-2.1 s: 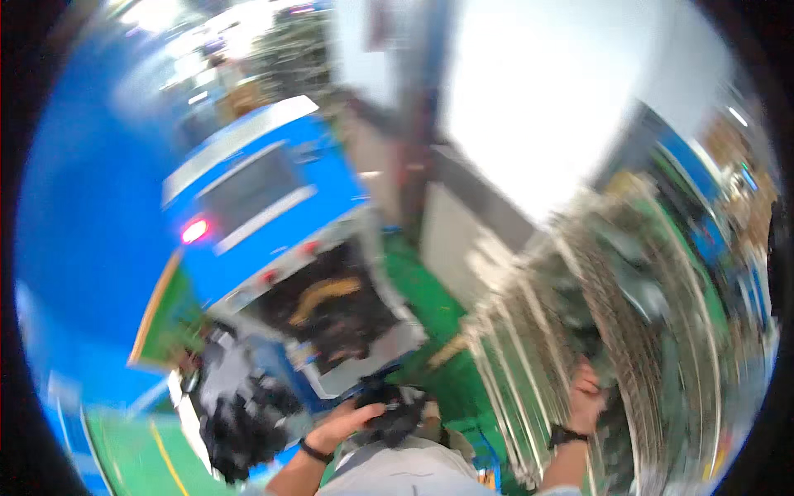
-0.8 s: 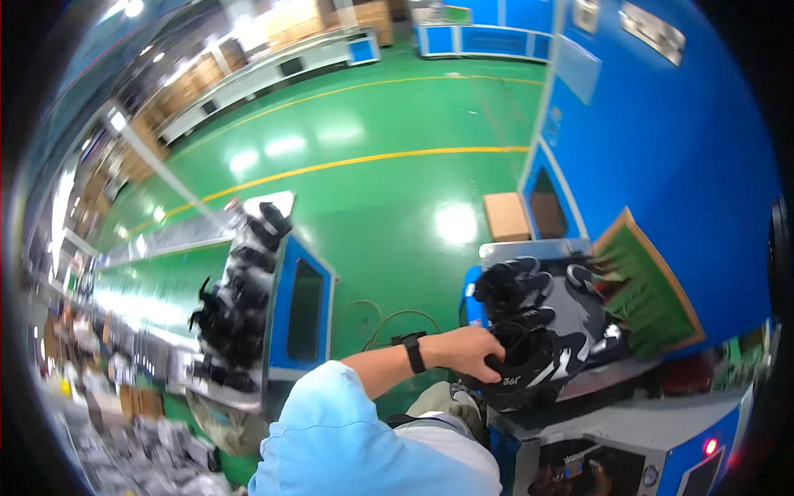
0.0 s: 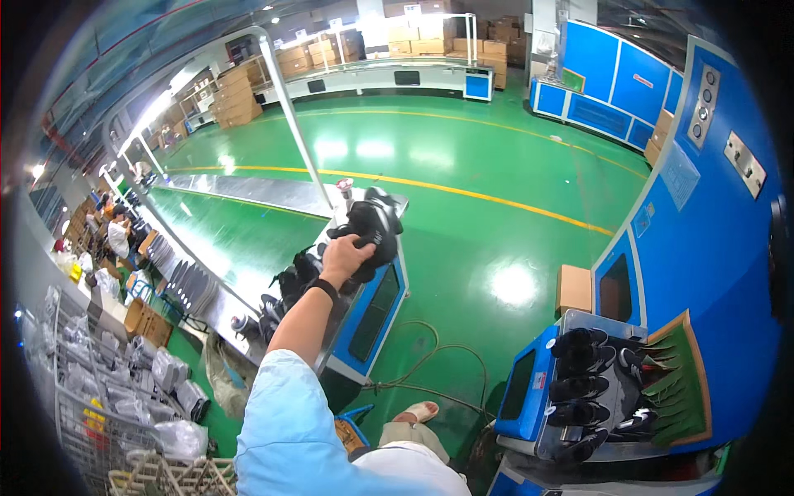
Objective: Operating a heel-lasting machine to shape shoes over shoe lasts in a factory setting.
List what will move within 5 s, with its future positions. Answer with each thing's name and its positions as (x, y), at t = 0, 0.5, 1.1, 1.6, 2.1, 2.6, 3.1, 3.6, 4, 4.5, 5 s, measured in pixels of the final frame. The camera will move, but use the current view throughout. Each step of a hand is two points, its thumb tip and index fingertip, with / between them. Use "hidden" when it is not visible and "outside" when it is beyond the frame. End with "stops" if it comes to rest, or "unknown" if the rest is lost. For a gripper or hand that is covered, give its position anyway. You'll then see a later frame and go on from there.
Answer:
black sneaker with white stripes: (372, 232) (346, 232) (350, 228) (350, 228) (350, 228) (350, 228) hidden hidden hidden hidden hidden
left hand: (374, 247)/(358, 240) (354, 241)/(345, 243) (430, 276)/(427, 276) outside outside outside outside outside outside outside outside
right hand: outside outside (618, 484)/(618, 472) unknown

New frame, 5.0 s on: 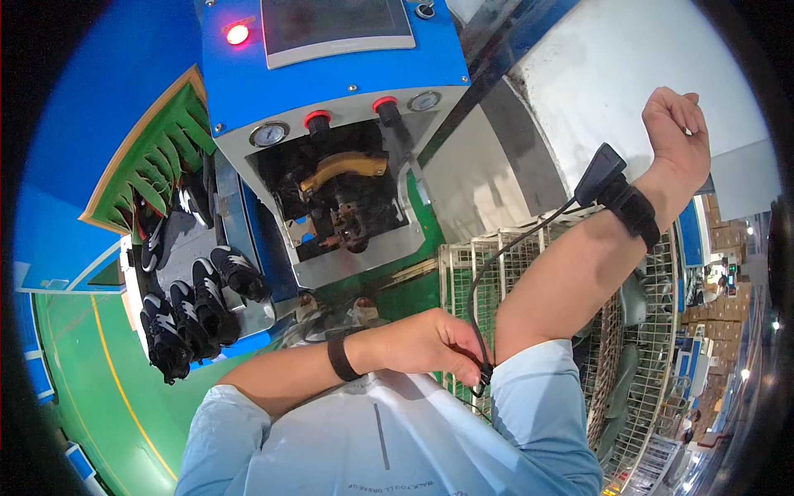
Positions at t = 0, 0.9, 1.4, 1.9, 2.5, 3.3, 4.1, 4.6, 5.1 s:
black sneaker with white stripes: (195, 201) (195, 201) (195, 201) (195, 201) (200, 197) (244, 230) (418, 308) (406, 254) (367, 229)
left hand: (473, 377)/(479, 369) (470, 391)/(479, 380) (448, 342)/(452, 325) (195, 259)/(201, 269) (219, 201)/(185, 207) (274, 344)/(243, 292) (400, 340)/(390, 337) (363, 313)/(358, 310) (333, 311)/(327, 315)
right hand: (688, 105)/(692, 92) (651, 94)/(651, 80) (659, 91)/(658, 85) (308, 123)/(301, 94) (256, 154)/(273, 100) (243, 284)/(293, 188) (424, 293)/(417, 266) (408, 242)/(419, 197) (352, 221)/(372, 170)

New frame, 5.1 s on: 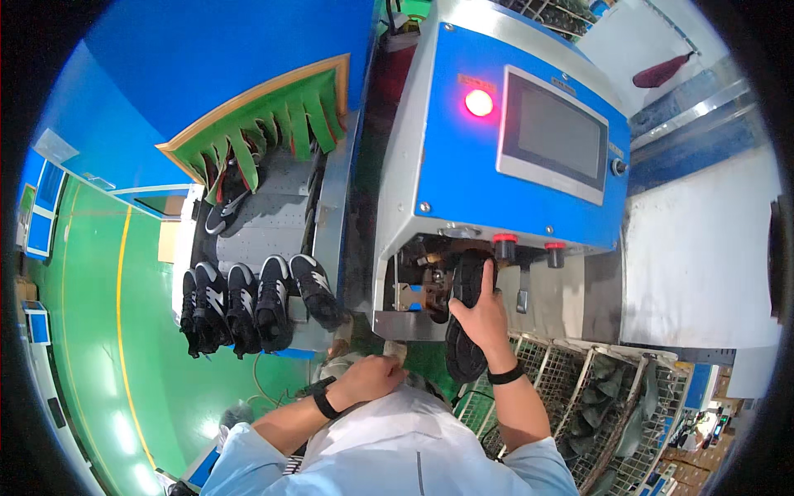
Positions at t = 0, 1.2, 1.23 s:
left hand: (407, 372)/(397, 371) (502, 302)/(491, 269) (501, 298)/(488, 266)
right hand: (457, 301)/(492, 262) (440, 312)/(492, 310) (439, 312)/(490, 306)

